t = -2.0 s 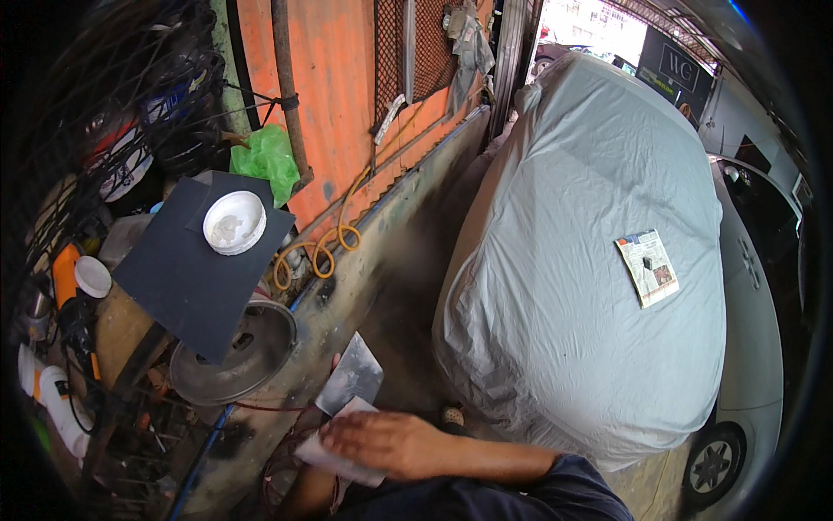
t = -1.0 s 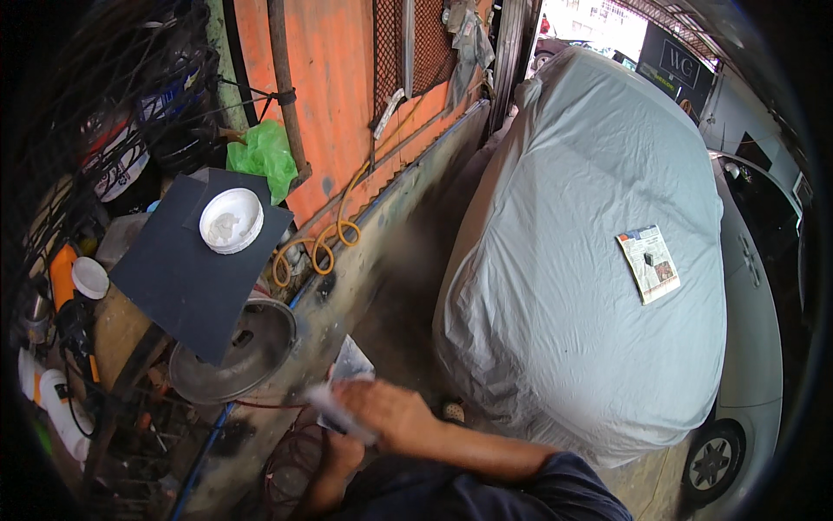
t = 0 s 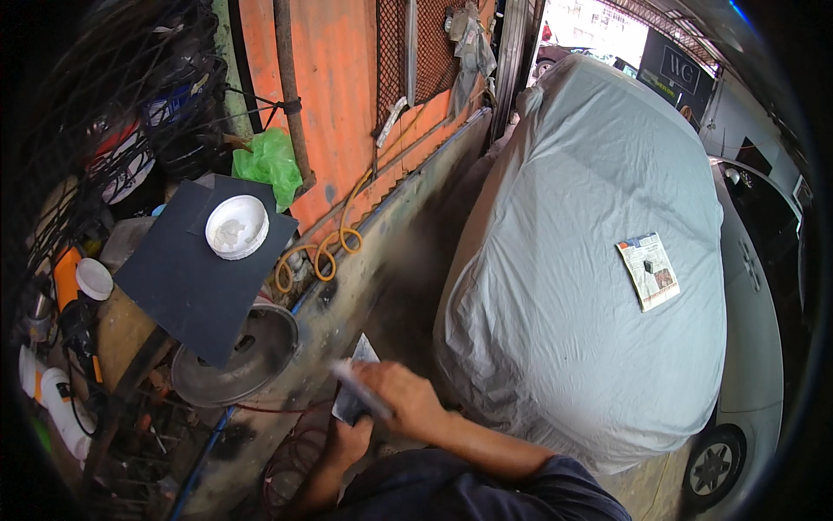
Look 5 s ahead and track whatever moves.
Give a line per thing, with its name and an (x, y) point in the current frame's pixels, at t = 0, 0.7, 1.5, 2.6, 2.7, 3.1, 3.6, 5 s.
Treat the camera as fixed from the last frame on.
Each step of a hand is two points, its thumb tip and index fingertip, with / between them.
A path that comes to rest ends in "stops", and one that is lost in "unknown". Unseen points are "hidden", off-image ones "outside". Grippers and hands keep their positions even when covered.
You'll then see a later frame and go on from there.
dark metal putty scraper: (355, 382) (375, 407) (353, 388) (355, 371) (356, 369) (369, 403) (344, 384) (363, 382)
light gray metal putty scraper: (361, 389) (388, 353) (407, 404) (352, 426) (352, 425) (373, 353) (409, 415) (410, 391)
left hand: (372, 408)/(362, 380) (383, 427)/(372, 383) (337, 383)/(323, 364) (364, 418)/(352, 380) (366, 420)/(352, 379) (379, 425)/(367, 384) (315, 387)/(339, 379) (372, 419)/(382, 416)
right hand: (375, 421)/(353, 389) (385, 361)/(384, 337) (403, 424)/(395, 389) (375, 436)/(348, 408) (377, 437)/(349, 409) (388, 383)/(380, 351) (408, 428)/(400, 396) (408, 371)/(400, 371)

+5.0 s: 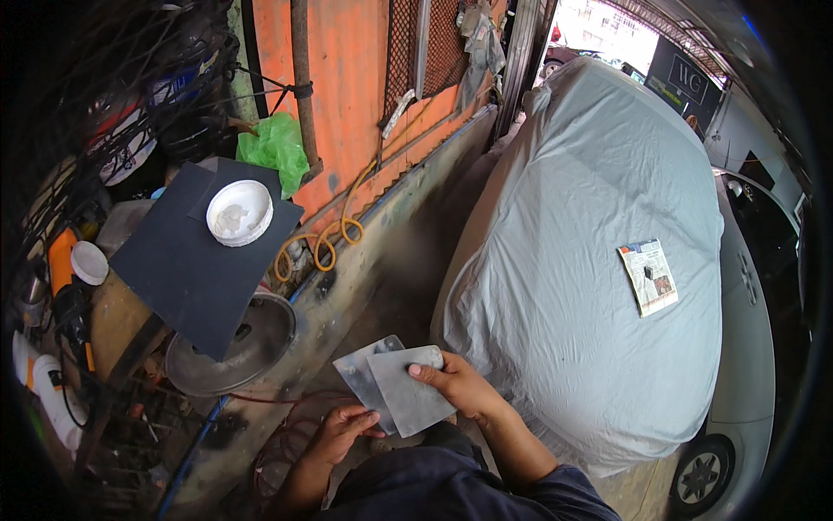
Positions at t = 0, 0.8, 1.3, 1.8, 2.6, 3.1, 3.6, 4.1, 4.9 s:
dark metal putty scraper: (364, 376) (388, 401) (389, 336) (367, 394) (447, 411) (583, 466) outside outside (718, 504)
light gray metal putty scraper: (413, 388) (435, 406) (374, 380) (362, 382) (445, 385) (560, 457) (637, 519) (664, 515) (710, 507)
left hand: (371, 414)/(381, 412) (304, 364)/(315, 374) (376, 409)/(370, 377) (366, 404)/(384, 376) (434, 427)/(440, 401) (549, 476)/(558, 447) outside/(638, 516) (671, 506)/(676, 497) (704, 510)/(711, 506)
right hand: (412, 367)/(403, 366) (428, 390)/(421, 384) (407, 366)/(396, 356) (380, 423)/(356, 394) (451, 446)/(458, 408) (568, 488)/(597, 461) outside/(658, 519) outside (714, 506)/(723, 501)

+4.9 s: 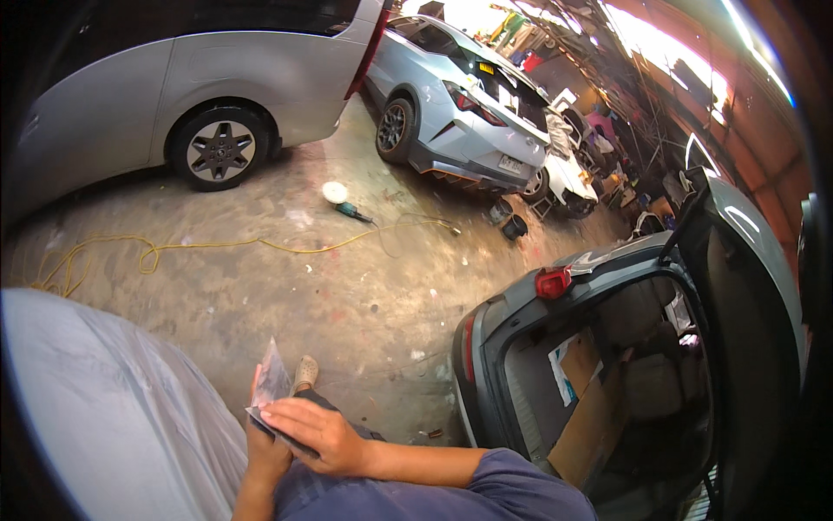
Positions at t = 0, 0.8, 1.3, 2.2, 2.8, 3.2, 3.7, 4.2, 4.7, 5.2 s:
dark metal putty scraper: (280, 434) (286, 193) (251, 144) (215, 103) (231, 100) (242, 99) (255, 97) (265, 93) (252, 102) (254, 96)
light gray metal putty scraper: (271, 382) (276, 201) (255, 161) (233, 116) (234, 106) (236, 100) (237, 92) (245, 88) (228, 102) (232, 98)
left hand: (288, 423)/(267, 374) (285, 232)/(278, 190) (237, 135)/(246, 140) (217, 101)/(211, 103) (244, 119)/(236, 135) (220, 113)/(220, 121) (219, 110)/(218, 105) (220, 125)/(221, 125) (232, 98)/(230, 99) (236, 95)/(232, 95)
right hand: (286, 435)/(267, 412) (291, 192)/(292, 169) (291, 122)/(293, 101) (230, 102)/(228, 103) (256, 85)/(254, 88) (250, 86)/(252, 91) (259, 83)/(257, 88) (267, 82)/(265, 86) (249, 94)/(249, 102) (258, 90)/(256, 89)

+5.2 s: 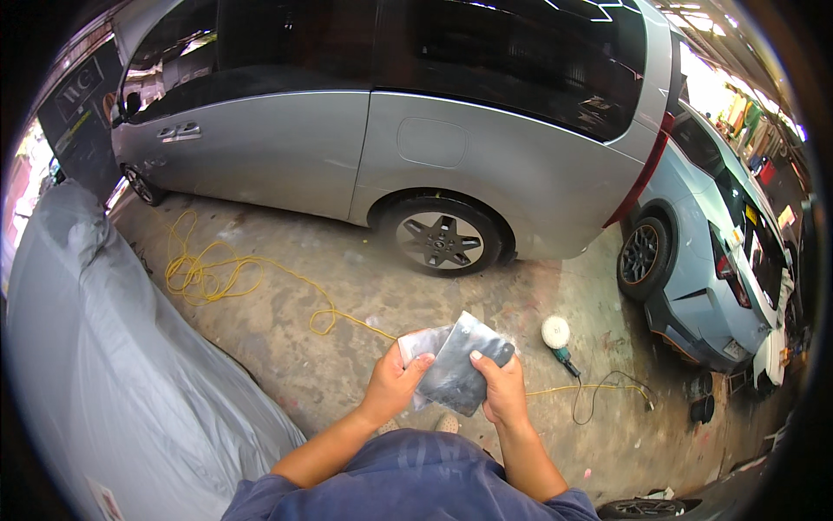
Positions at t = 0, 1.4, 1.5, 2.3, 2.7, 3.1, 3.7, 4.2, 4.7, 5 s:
dark metal putty scraper: (465, 365) (463, 400) (465, 397) (511, 455) (544, 518) outside (497, 501) (523, 510) outside outside
light gray metal putty scraper: (423, 354) (435, 376) (431, 374) (498, 437) (545, 500) (541, 511) outside outside outside outside
left hand: (430, 356)/(428, 335) (444, 402)/(448, 363) (442, 397)/(447, 359) (446, 416)/(447, 417) (480, 492)/(481, 491) outside outside/(491, 508) outside/(516, 512) outside outside
right hand: (475, 357)/(475, 338) (462, 393)/(457, 379) (471, 388)/(464, 375) (532, 453)/(529, 440) outside/(564, 509) outside outside outside outside outside

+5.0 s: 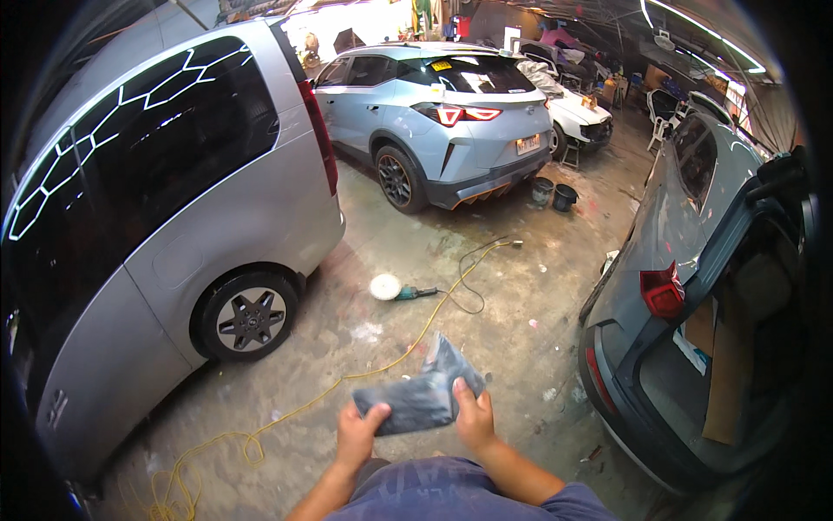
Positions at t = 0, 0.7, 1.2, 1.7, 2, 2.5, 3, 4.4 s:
dark metal putty scraper: (402, 404) (393, 415) (388, 404) (397, 414) (379, 397) (403, 390) (400, 409) (412, 408)
light gray metal putty scraper: (454, 369) (414, 392) (454, 388) (469, 357) (418, 416) (444, 408) (445, 422) (392, 417)
left hand: (390, 410)/(386, 390) (402, 435)/(399, 393) (359, 404)/(379, 398) (392, 427)/(393, 412) (383, 412)/(379, 400) (409, 445)/(410, 445) (340, 394)/(352, 406) (399, 437)/(387, 388)
right hand: (449, 385)/(439, 368) (403, 424)/(395, 393) (447, 406)/(449, 373) (480, 343)/(491, 321) (424, 397)/(434, 369) (449, 391)/(443, 383) (450, 402)/(444, 395) (406, 429)/(395, 401)

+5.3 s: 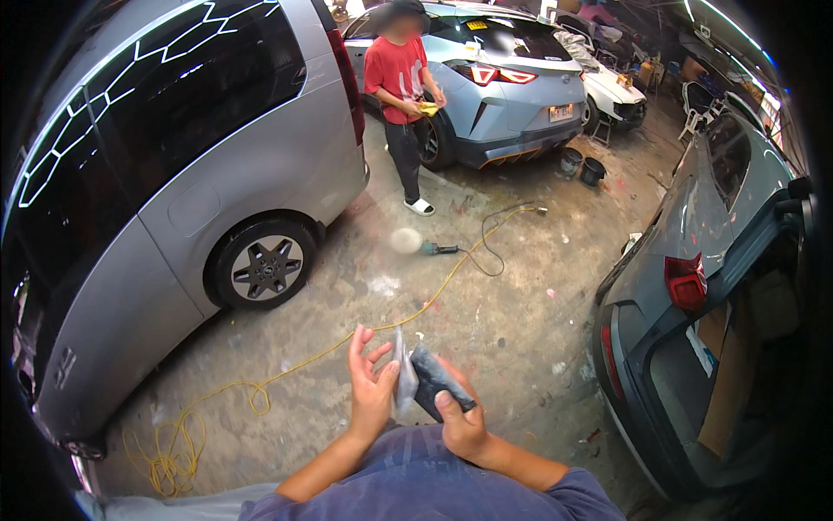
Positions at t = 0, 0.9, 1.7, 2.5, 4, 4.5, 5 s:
dark metal putty scraper: (439, 384) (494, 333) (450, 371) (459, 390) (438, 414) (400, 432) (404, 427)
light gray metal putty scraper: (402, 375) (412, 378) (416, 348) (422, 390) hidden hidden hidden
left hand: (398, 368)/(380, 337) (408, 395)/(404, 362) (404, 384)/(406, 362) (374, 372)/(384, 385) (383, 366)/(409, 343) (381, 358)/(418, 347) (381, 354)/(415, 350)
right hand: (443, 388)/(435, 359) (507, 319)/(528, 295) (466, 349)/(452, 341) (468, 379)/(463, 375) (451, 406)/(428, 394) (409, 430)/(394, 421) (412, 423)/(398, 414)

